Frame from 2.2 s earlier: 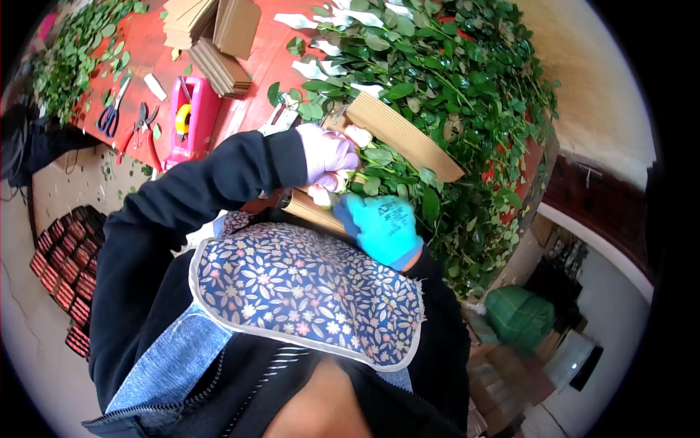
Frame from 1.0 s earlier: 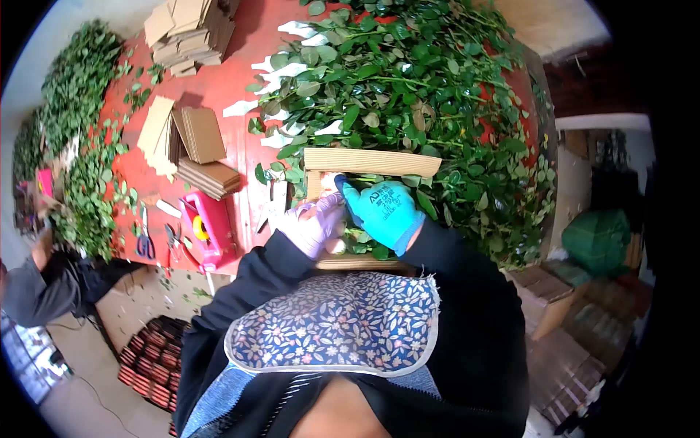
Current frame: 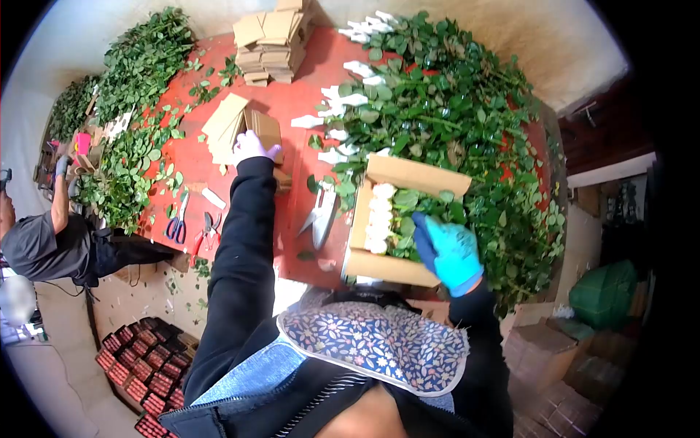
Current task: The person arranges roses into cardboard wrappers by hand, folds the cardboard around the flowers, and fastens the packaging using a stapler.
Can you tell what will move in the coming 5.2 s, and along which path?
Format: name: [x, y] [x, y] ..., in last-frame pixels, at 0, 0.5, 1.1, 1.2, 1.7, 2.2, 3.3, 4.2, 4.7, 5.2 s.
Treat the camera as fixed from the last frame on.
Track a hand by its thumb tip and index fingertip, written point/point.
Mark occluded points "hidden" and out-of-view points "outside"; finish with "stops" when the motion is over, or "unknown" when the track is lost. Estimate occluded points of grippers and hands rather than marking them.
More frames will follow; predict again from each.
corrugated cardboard wrapper: [410, 181] [410, 181] [410, 181] [410, 181] [410, 181] [410, 181] [404, 256] [404, 248] [406, 237] [397, 240]
bunch of pale pink roses: [421, 222] [417, 226] [415, 225] [414, 223] [480, 272] stops
small square cardboard insert: [265, 134] [270, 127] [255, 121] [255, 121] [378, 216] [388, 218] [393, 217] [356, 227] hidden hidden
left hand: [276, 148]/[250, 137] [282, 148]/[262, 122] [262, 124]/[267, 104] [260, 121]/[262, 98] [369, 209]/[368, 187] [387, 240]/[387, 215] [383, 236]/[392, 209] [385, 279]/[395, 234] [398, 228]/[384, 205] [383, 238]/[377, 220]
right hand: [421, 234]/[420, 216] [420, 234]/[418, 218] [422, 221]/[419, 204] [422, 218]/[418, 200] [400, 239]/[400, 220] [396, 222]/[404, 245] [433, 258]/[438, 258] [412, 225]/[422, 182] [398, 214]/[424, 203] [394, 237]/[407, 233]

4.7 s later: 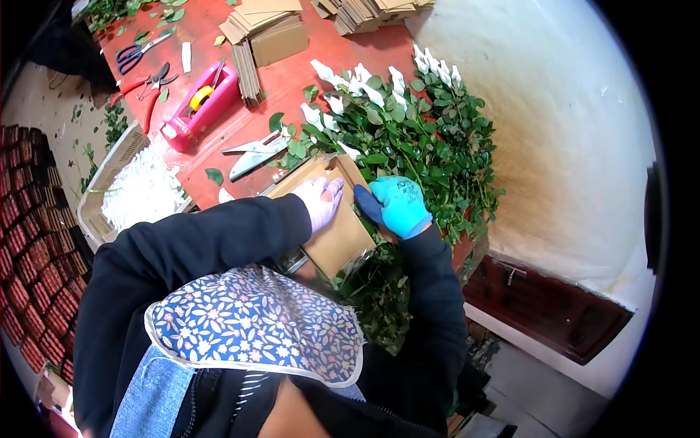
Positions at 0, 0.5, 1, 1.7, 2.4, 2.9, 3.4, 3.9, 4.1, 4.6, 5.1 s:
corrugated cardboard wrapper: [334, 219] [324, 215] [319, 213] [328, 209] [335, 220] [335, 224] [335, 224] [327, 216] [335, 214] stops
grey plier stapler: [256, 154] [256, 154] [256, 154] [276, 150] [275, 164] [284, 175] [289, 181] [277, 137] [298, 164] [308, 170] [259, 195]
left hand: [333, 206]/[335, 181] [314, 204]/[323, 187] [318, 193]/[303, 188] [274, 160]/[269, 135] [251, 186]/[268, 175] [256, 173]/[292, 173] [265, 168]/[275, 166] [258, 161]/[273, 151] [290, 182]/[295, 157] [311, 192]/[306, 168] [242, 174]/[260, 166]
right hand: [357, 194]/[378, 204] [331, 210]/[342, 215] [324, 214]/[337, 215] [302, 241]/[327, 204] [322, 240]/[331, 212] [321, 242]/[333, 213] [316, 245]/[332, 214] [370, 262]/[379, 248] [380, 254]/[385, 240] [385, 250]/[384, 237] [381, 254]/[387, 244]

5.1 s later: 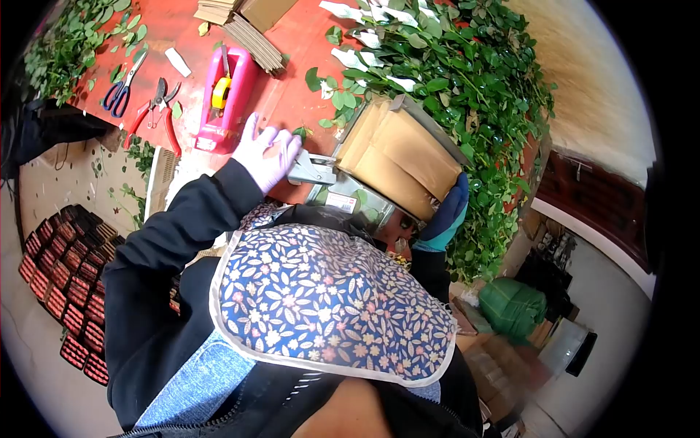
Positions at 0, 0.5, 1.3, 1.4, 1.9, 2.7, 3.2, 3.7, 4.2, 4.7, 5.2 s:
corrugated cardboard wrapper: [398, 157] [400, 154] [386, 162] [388, 161] [369, 189] [369, 195] [372, 195] [426, 189] [409, 172] [389, 161] [378, 160]
grey plier stapler: [310, 170] [326, 169] [314, 87] [325, 98] [305, 110] [311, 119] [306, 123] [385, 136] [433, 216] [440, 213] [435, 205]
left hand: [282, 154]/[298, 138] [303, 152]/[321, 137] [287, 115]/[294, 97] [308, 117]/[309, 115] [303, 108]/[292, 127] [315, 111]/[293, 136] [310, 132]/[286, 142] [392, 176]/[395, 141] [393, 197]/[417, 157] [366, 193]/[409, 138] [372, 191]/[393, 173]
right hand: [458, 190]/[461, 174] [455, 185]/[458, 170] [446, 197]/[453, 181] [445, 196]/[454, 181] [429, 226]/[442, 209] [427, 235]/[439, 216] [430, 232]/[441, 213] [438, 222]/[469, 199] [435, 228]/[432, 193] [440, 226]/[443, 191] [428, 224]/[435, 203]

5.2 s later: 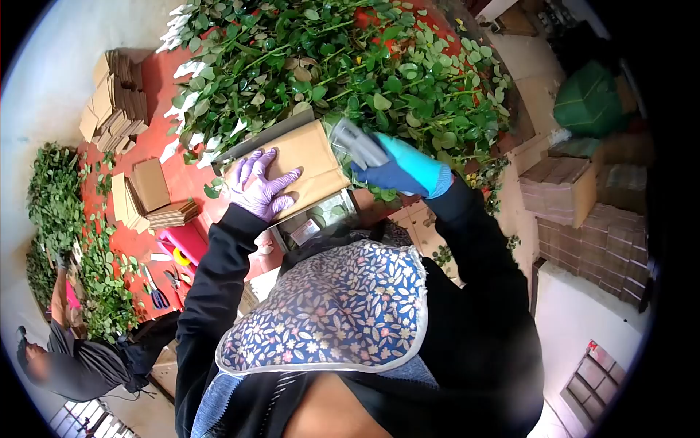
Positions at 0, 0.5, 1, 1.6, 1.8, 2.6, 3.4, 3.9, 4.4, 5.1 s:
grey plier stapler: [359, 146] [361, 161] [349, 160] [382, 145] [314, 222] [233, 212] [244, 220] stops
left hand: [298, 200]/[297, 171] [295, 199]/[294, 170] [295, 202]/[294, 173] [296, 212]/[293, 175] [271, 259]/[299, 190] [241, 217]/[220, 223] [257, 357]/[262, 356] [289, 327]/[293, 327] [387, 201]/[390, 208] [392, 191]/[397, 194]
right hand: [358, 172]/[353, 146] [378, 177]/[381, 166] [366, 175]/[368, 166] [373, 166]/[386, 165] [335, 170]/[334, 164] [353, 121]/[340, 102] [246, 295]/[242, 290] [229, 291]/[229, 297] [335, 86]/[333, 97] [334, 115]/[340, 116]

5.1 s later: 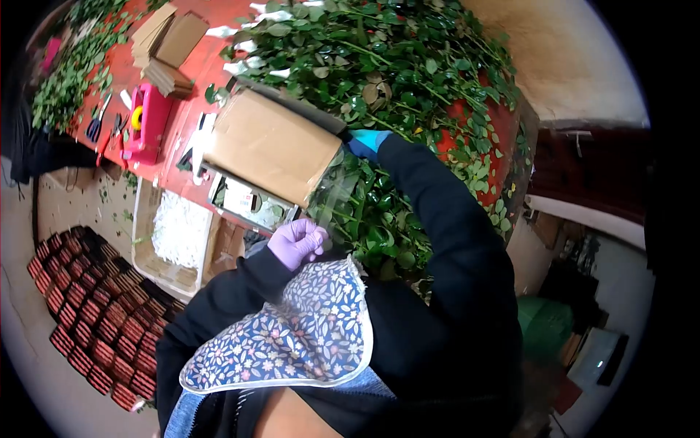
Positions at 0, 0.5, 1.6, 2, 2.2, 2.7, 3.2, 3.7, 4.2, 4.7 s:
corrugated cardboard wrapper: [271, 146] [271, 146] [271, 146] [271, 146] [271, 146] [285, 141] [383, 184] [204, 223] [199, 400] outside
bunch of pale pink roses: [366, 208] [366, 208] [366, 208] [366, 208] [366, 208] [376, 200] [475, 291] [244, 421] [138, 430] outside
left hand: [320, 233]/[322, 238] [311, 226]/[314, 230] [311, 202]/[301, 201] [334, 204]/[338, 201] [303, 222]/[314, 214] [239, 134]/[240, 119] [296, 220]/[308, 124] [216, 355]/[114, 307] [227, 431]/[197, 425] outside
right hand: [339, 141]/[342, 147] [323, 259]/[310, 253] [323, 229]/[321, 218] [309, 249]/[312, 237] [289, 260]/[288, 252] [311, 199]/[316, 182] [350, 206]/[346, 193] [205, 204]/[204, 197] [142, 372]/[150, 372] outside

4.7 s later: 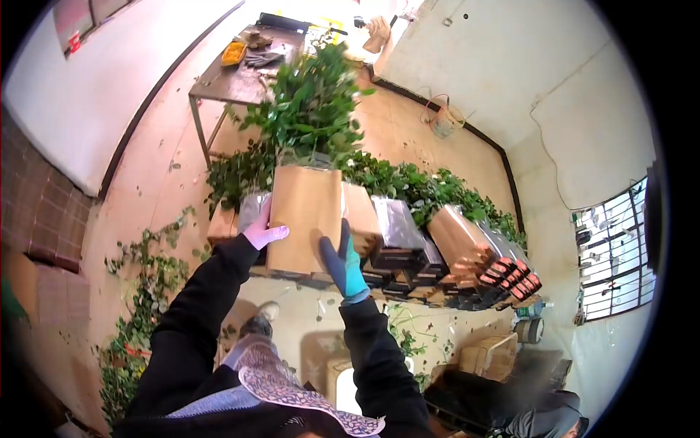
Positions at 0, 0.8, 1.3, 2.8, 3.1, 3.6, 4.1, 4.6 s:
corrugated cardboard wrapper: [304, 219] [326, 205] hidden hidden hidden hidden hidden hidden
bunch of pale pink roses: [308, 126] [357, 182] hidden hidden hidden hidden hidden hidden
left hand: [287, 233]/[275, 194] [299, 182]/[292, 168] [354, 390]/[365, 392] outside outside outside outside outside
right hand: [323, 241]/[343, 220] [332, 256]/[342, 246] outside outside outside unknown

